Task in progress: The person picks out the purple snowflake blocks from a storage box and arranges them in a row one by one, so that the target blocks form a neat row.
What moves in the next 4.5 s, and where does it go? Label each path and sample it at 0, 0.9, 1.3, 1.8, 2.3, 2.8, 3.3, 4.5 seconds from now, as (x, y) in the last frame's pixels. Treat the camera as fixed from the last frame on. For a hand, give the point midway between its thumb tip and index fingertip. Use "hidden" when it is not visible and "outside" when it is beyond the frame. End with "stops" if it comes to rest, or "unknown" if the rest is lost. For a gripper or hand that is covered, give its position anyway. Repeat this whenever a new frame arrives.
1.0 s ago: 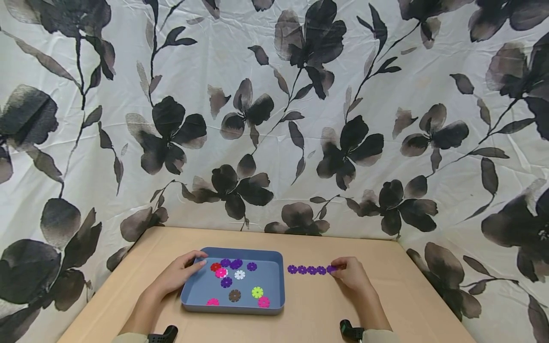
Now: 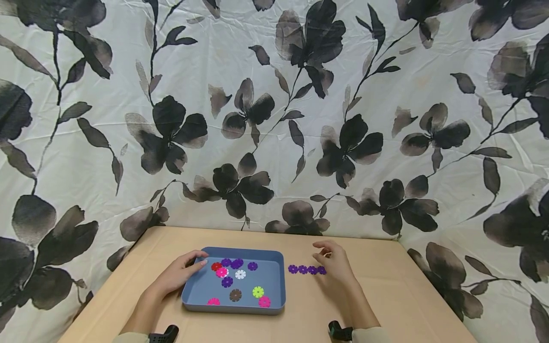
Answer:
right hand: (312, 252) (272, 256) (256, 260) (242, 266) (232, 271) (225, 278) (222, 283) (223, 286)

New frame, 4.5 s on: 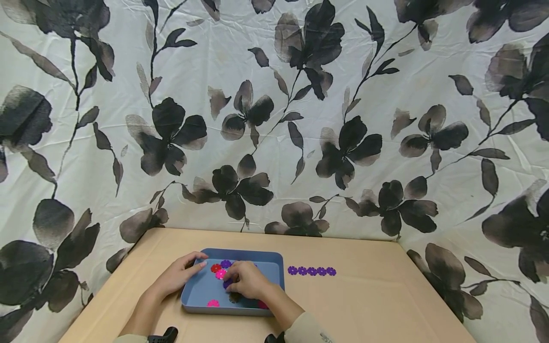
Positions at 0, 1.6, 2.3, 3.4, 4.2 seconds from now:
purple snowflake block: (227, 284) (292, 247) (318, 244) (338, 255) (341, 266)
right hand: (221, 288) (290, 249) (317, 246) (339, 257) (341, 268)

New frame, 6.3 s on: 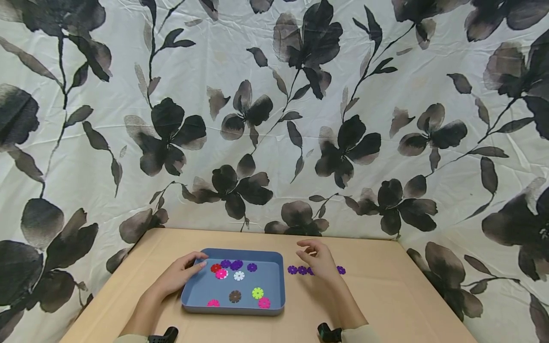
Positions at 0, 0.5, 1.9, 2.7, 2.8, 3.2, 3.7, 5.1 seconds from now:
purple snowflake block: (252, 267) (252, 267) (253, 266) (251, 273) (251, 273) (253, 269) (261, 256) (307, 247)
right hand: (296, 249) (265, 261) (248, 270) (247, 277) (247, 277) (248, 271) (256, 257) (307, 248)

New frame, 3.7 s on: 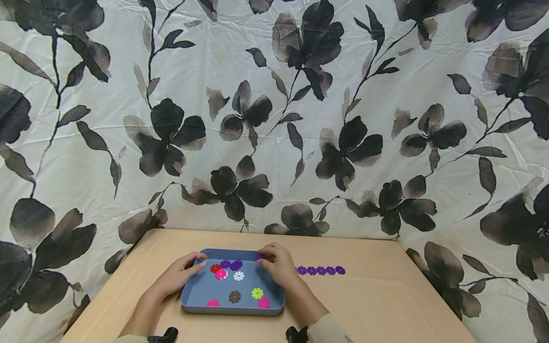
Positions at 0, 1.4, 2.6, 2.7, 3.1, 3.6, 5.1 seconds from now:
purple snowflake block: (260, 257) (306, 249) (343, 250) (344, 252) (347, 257) (348, 262) (349, 263)
right hand: (255, 259) (306, 250) (342, 252) (344, 254) (346, 258) (348, 263) (304, 246)

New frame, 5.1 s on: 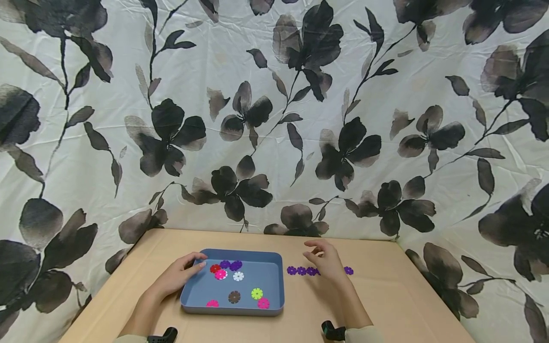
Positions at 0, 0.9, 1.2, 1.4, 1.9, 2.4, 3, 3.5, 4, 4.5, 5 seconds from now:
right hand: (303, 251) (267, 260) (259, 261) (255, 261) (246, 262) (237, 264) (232, 270) (234, 273) (236, 272) (239, 271) (244, 267)

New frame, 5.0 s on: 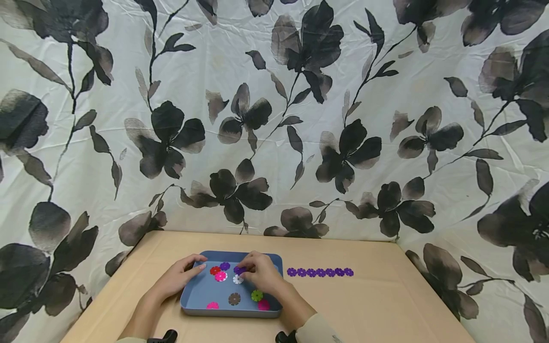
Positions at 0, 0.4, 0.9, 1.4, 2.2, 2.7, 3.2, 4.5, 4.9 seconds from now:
purple snowflake block: (241, 271) (256, 266) (274, 262) (295, 250) (329, 248) (343, 250) (354, 257) (359, 275) (359, 277)
right hand: (237, 274) (253, 268) (269, 262) (293, 252) (328, 250) (344, 251) (354, 259) (361, 277) (362, 278)

